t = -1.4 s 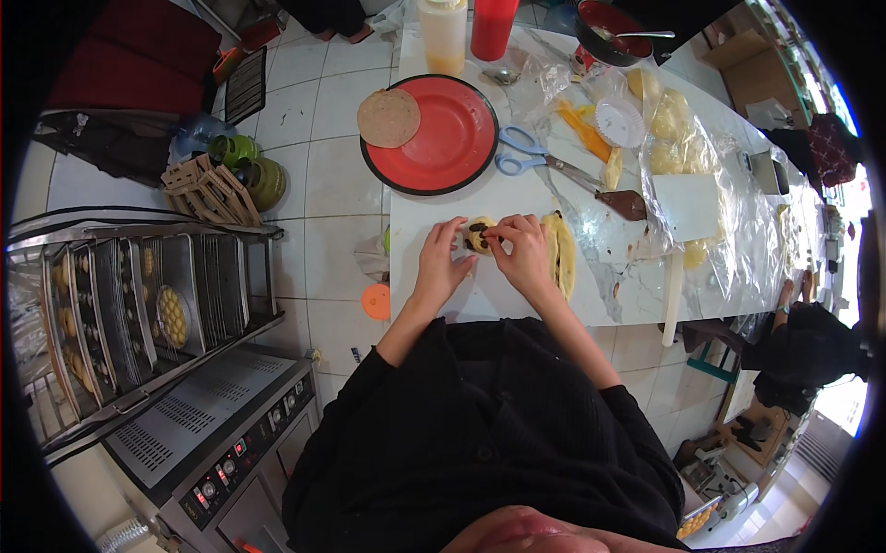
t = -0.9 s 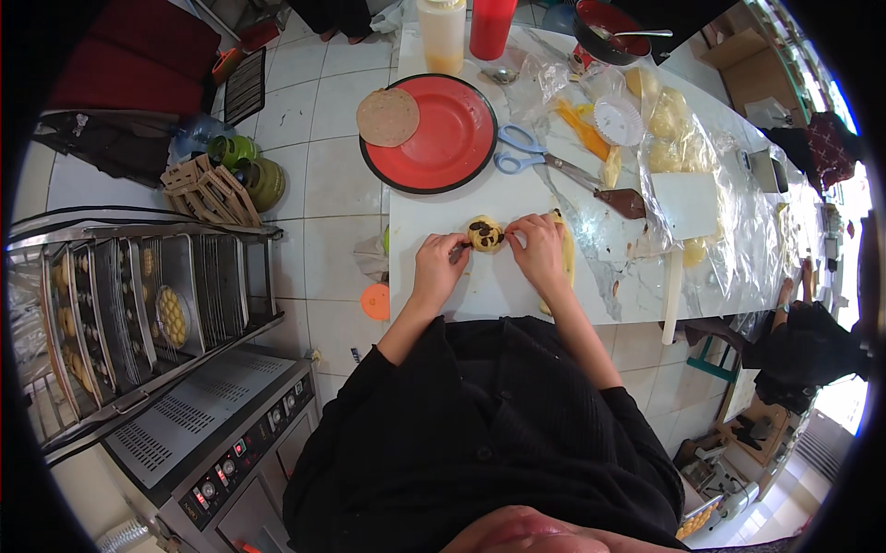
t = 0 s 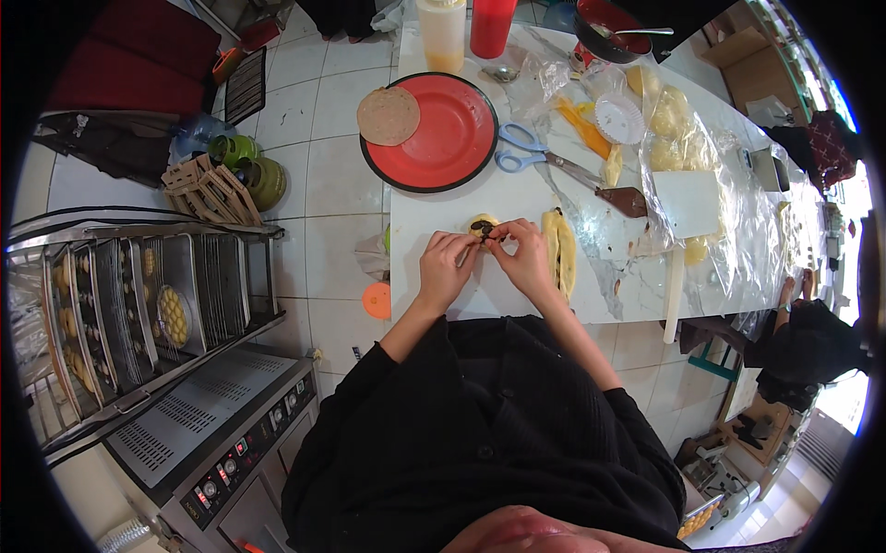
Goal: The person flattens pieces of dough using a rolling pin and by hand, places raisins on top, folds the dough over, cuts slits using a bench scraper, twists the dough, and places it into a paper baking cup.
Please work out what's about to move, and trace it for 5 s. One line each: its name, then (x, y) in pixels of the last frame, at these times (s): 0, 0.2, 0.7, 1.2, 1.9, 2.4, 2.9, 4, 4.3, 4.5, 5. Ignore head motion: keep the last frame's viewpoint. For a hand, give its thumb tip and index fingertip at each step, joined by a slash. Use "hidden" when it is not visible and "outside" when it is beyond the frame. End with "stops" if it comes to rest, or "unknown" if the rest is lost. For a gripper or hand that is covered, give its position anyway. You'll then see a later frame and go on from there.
round twisted raisin dough bun: (482, 229) (484, 229) (488, 227) (488, 227) (487, 226) (451, 257) (457, 253) (466, 270) (479, 306) (501, 334) (597, 367)
white paper baking cup: (619, 120) (619, 120) (621, 124) (439, 253) (410, 258) (440, 252) (449, 259) (466, 275) (481, 312) (504, 340) (599, 380)
left hand: (478, 244)/(476, 237) (475, 245)/(472, 238) (477, 254)/(476, 241) (423, 245)/(422, 213) (388, 255)/(389, 231) (425, 237)/(438, 218) (424, 236)/(437, 223) (435, 243)/(454, 232) (451, 280)/(461, 263) (439, 316)/(449, 297) (472, 302)/(458, 295)
right hand: (492, 239)/(497, 233) (495, 235)/(502, 228) (606, 138)/(608, 129) (461, 281)/(448, 267) (487, 231)/(487, 206) (451, 266)/(441, 239) (477, 251)/(460, 224) (501, 237)/(487, 228) (514, 275)/(484, 277) (535, 305)/(505, 305) (625, 352)/(602, 346)

